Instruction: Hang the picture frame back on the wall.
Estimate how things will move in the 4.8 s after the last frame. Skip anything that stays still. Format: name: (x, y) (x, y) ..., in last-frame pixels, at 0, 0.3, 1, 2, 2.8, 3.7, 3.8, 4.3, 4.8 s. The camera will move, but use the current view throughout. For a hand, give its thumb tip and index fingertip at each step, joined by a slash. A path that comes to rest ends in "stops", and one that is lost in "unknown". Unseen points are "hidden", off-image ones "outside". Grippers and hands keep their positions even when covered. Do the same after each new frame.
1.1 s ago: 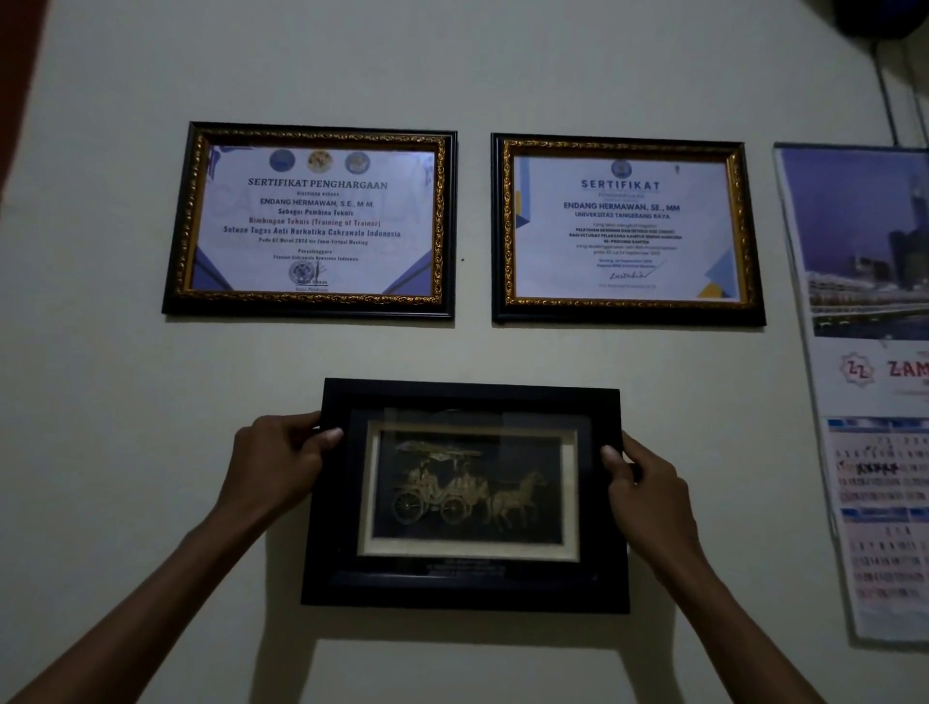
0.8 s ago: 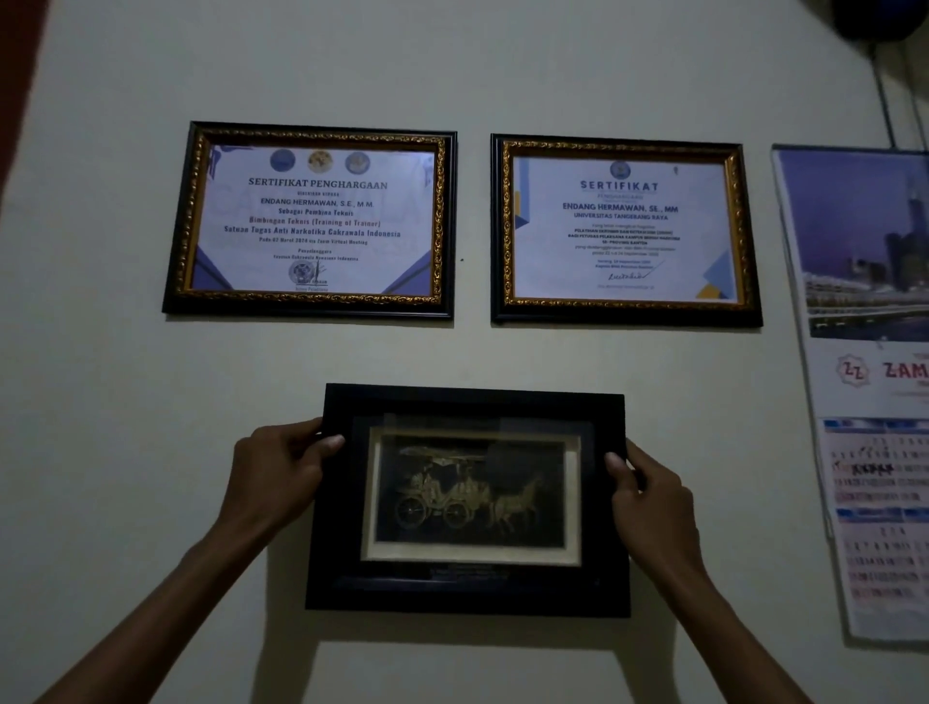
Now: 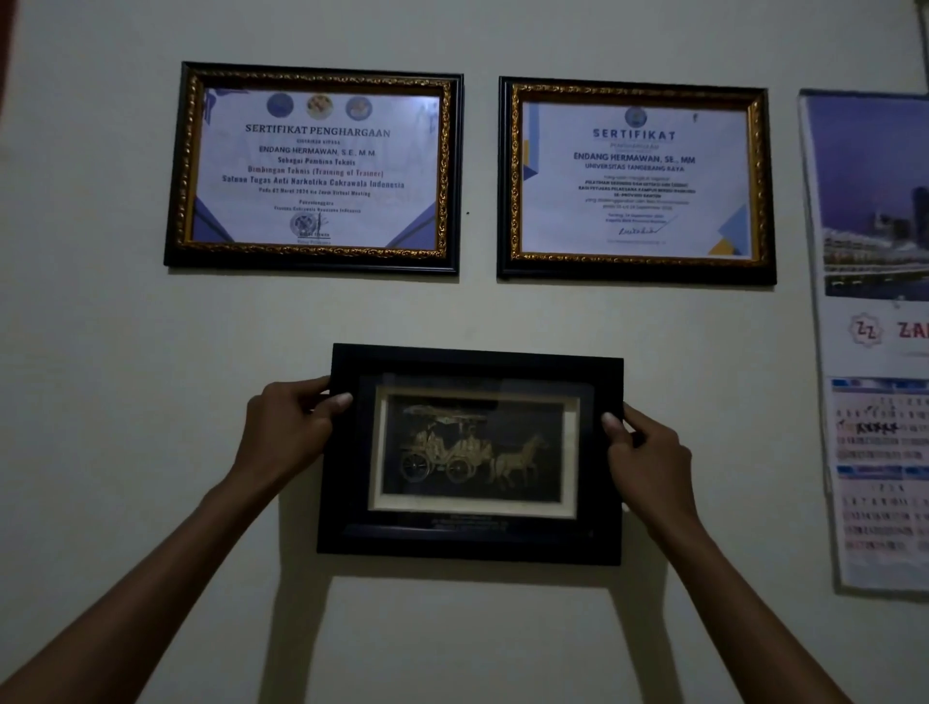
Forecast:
left hand: (345, 395)/(330, 375) (348, 397)/(335, 377) (351, 412)/(334, 368) (425, 571)/(376, 407) (423, 570)/(371, 407) outside/(405, 606) outside/(426, 658) outside outside
right hand: (610, 417)/(609, 402) (610, 412)/(611, 406) (608, 420)/(622, 396) (517, 568)/(579, 414) (517, 568)/(583, 416) (545, 691)/(623, 569) outside/(619, 622) outside outside

